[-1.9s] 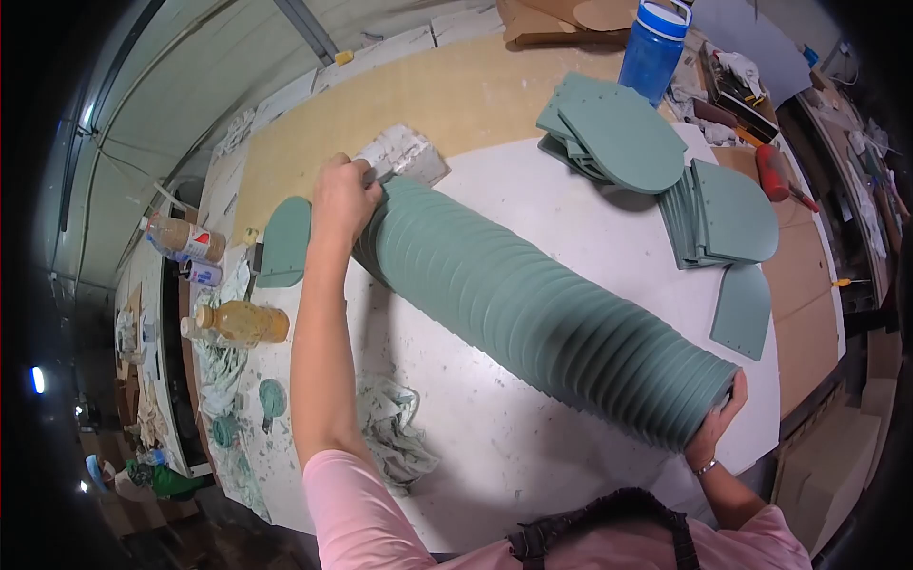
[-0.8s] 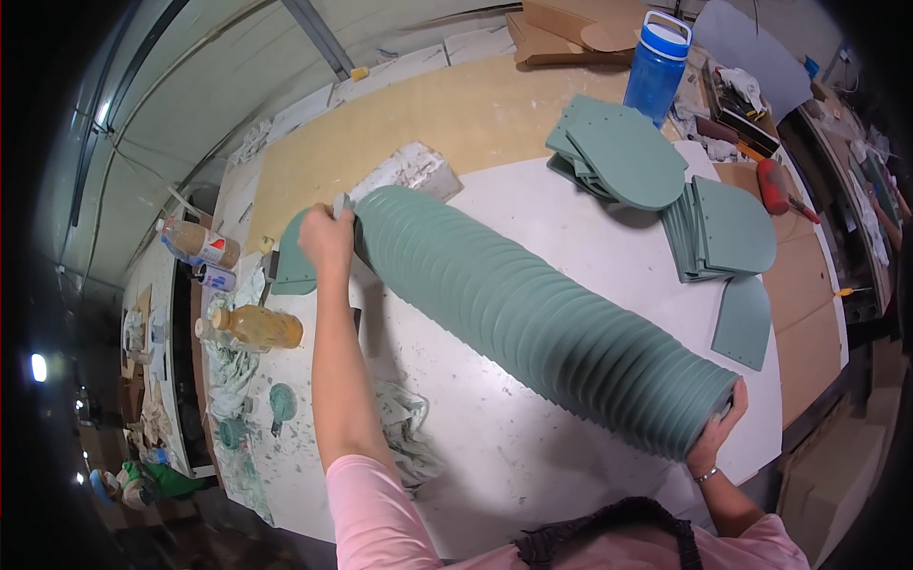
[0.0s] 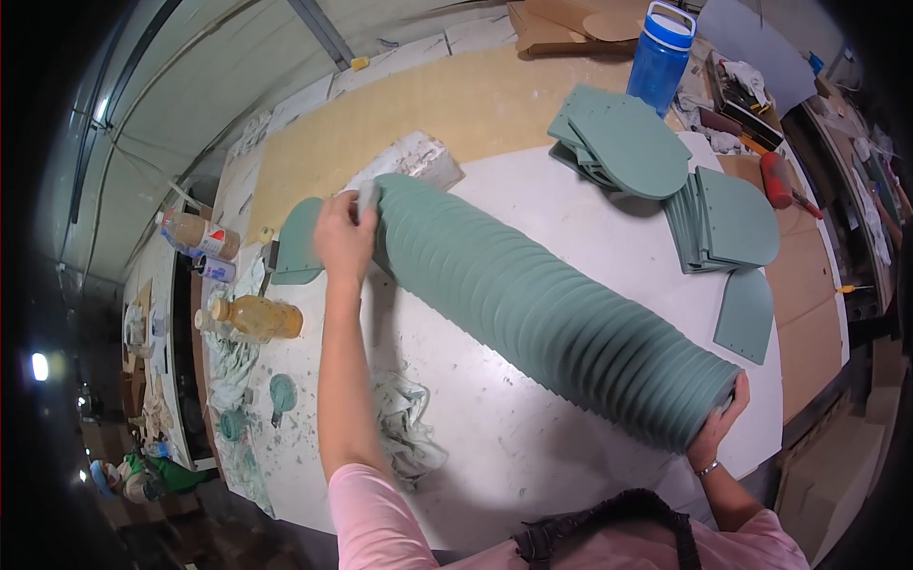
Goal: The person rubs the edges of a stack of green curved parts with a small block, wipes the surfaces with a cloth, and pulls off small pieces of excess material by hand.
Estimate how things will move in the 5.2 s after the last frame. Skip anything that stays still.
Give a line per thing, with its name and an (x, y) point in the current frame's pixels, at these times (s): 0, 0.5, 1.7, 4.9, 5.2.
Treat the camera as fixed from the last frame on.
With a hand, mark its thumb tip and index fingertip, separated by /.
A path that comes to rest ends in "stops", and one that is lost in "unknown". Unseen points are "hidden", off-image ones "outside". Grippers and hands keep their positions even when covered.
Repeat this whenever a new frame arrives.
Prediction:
small grey block: (367, 197) (343, 230) (399, 201) (425, 280) (407, 274)
left hand: (370, 210)/(360, 200) (357, 234)/(344, 228) (396, 212)/(391, 200) (422, 292)/(409, 285) (411, 286)/(397, 270)

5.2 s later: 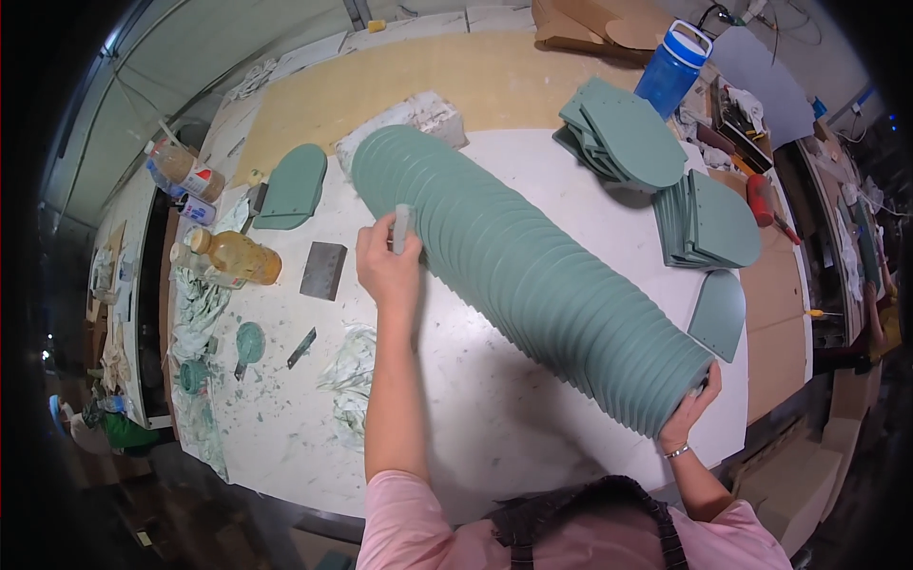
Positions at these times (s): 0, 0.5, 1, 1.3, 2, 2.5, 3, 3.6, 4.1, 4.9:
small grey block: (402, 225) (405, 221) (389, 207) (384, 203) (354, 167) (371, 229) (379, 227) (420, 263) (421, 252) (429, 235)
left hand: (405, 237)/(393, 220) (403, 228)/(390, 211) (395, 217)/(381, 207) (391, 213)/(379, 201) (356, 170)/(346, 163) (366, 219)/(366, 230) (375, 217)/(377, 230) (418, 249)/(413, 261) (425, 243)/(411, 254) (433, 237)/(423, 249)

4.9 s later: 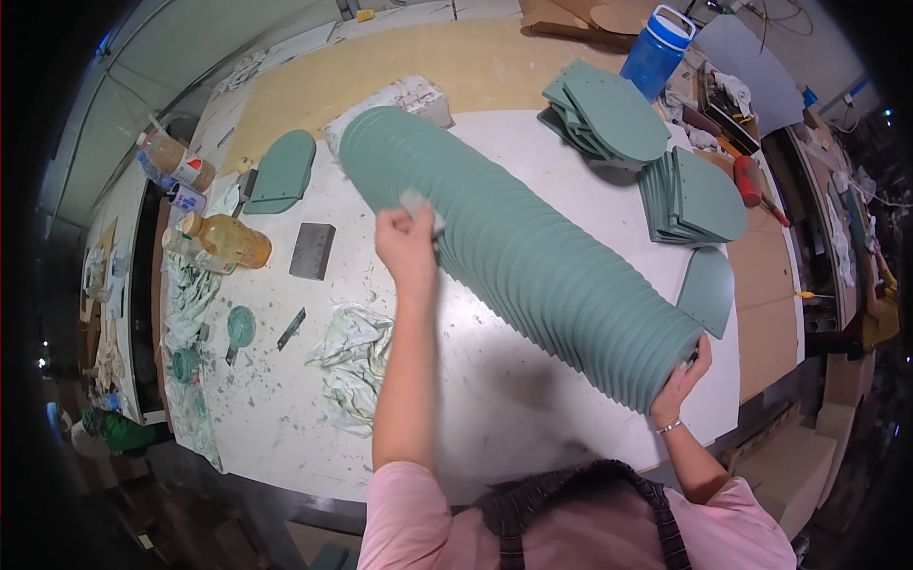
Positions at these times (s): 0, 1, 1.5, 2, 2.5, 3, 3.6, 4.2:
small grey block: (419, 209) (438, 256) (412, 220) (409, 215) (455, 249) (469, 259) (446, 257) (521, 220)
left hand: (424, 212)/(414, 224) (442, 248)/(427, 258) (422, 215)/(407, 225) (420, 216)/(407, 220) (463, 249)/(451, 258) (484, 274)/(469, 273) (463, 267)/(451, 253) (506, 228)/(502, 212)

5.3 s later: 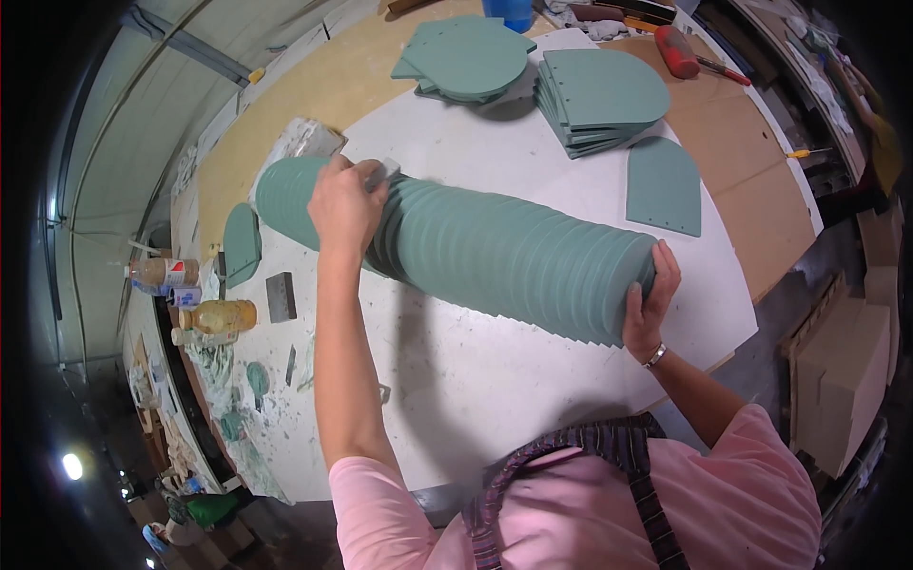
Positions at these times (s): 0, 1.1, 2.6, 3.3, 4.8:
small grey block: (381, 174) (376, 238) (415, 218) (425, 293) (482, 309)
left hand: (382, 189)/(379, 171) (377, 255)/(367, 236) (409, 239)/(402, 218) (427, 304)/(418, 285) (475, 321)/(467, 304)

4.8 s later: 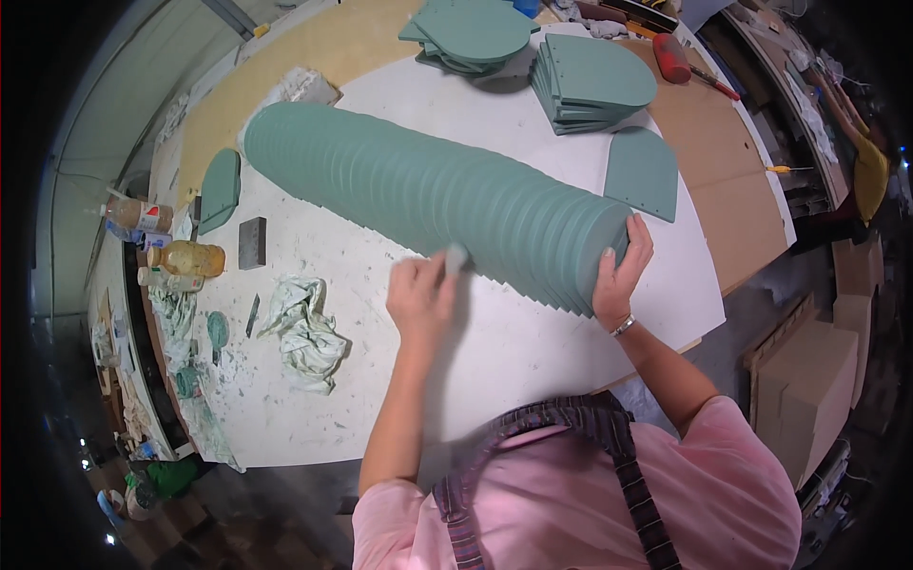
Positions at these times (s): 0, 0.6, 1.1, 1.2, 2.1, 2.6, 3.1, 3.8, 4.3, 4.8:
small grey block: (455, 261) (379, 238) (354, 200) (369, 203) (358, 252) (319, 215) (327, 212) (221, 352) (202, 334) (210, 355)
stained white cloth: (304, 332) (304, 332) (304, 332) (304, 332) (304, 332) (304, 332) (304, 332) (304, 332) (304, 332) (345, 285)
left hand: (447, 273)/(441, 254) (397, 245)/(385, 228) (385, 213)/(376, 195) (393, 218)/(385, 201) (387, 234)/(381, 240) (362, 208)/(349, 205) (364, 217)/(355, 217) (237, 344)/(230, 344) (228, 321)/(210, 313) (330, 284)/(338, 246)

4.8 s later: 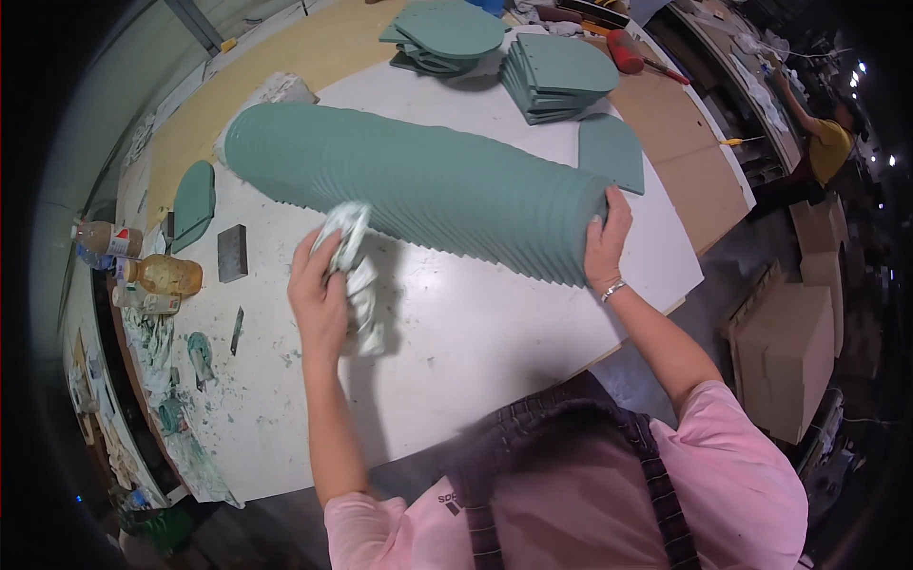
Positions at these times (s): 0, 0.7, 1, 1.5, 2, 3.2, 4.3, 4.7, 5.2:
stained white cloth: (351, 271) (536, 180) (544, 187) (551, 190) (571, 196) (552, 294) (564, 208) (514, 264) (509, 246)
left hand: (329, 275)/(339, 234) (525, 225)/(541, 189) (542, 218)/(548, 188) (540, 209)/(545, 188) (558, 197)/(565, 183) (557, 303)/(566, 284) (571, 199)/(572, 187) (517, 273)/(514, 253) (502, 269)/(521, 226)
right hand: (594, 219)/(609, 189) (568, 187)/(573, 181) (564, 189)/(572, 184) (573, 215)/(587, 189) (568, 217)/(585, 194) (573, 214)/(583, 196) (573, 215)/(584, 195) (575, 211)/(584, 196) (578, 201)/(584, 176)

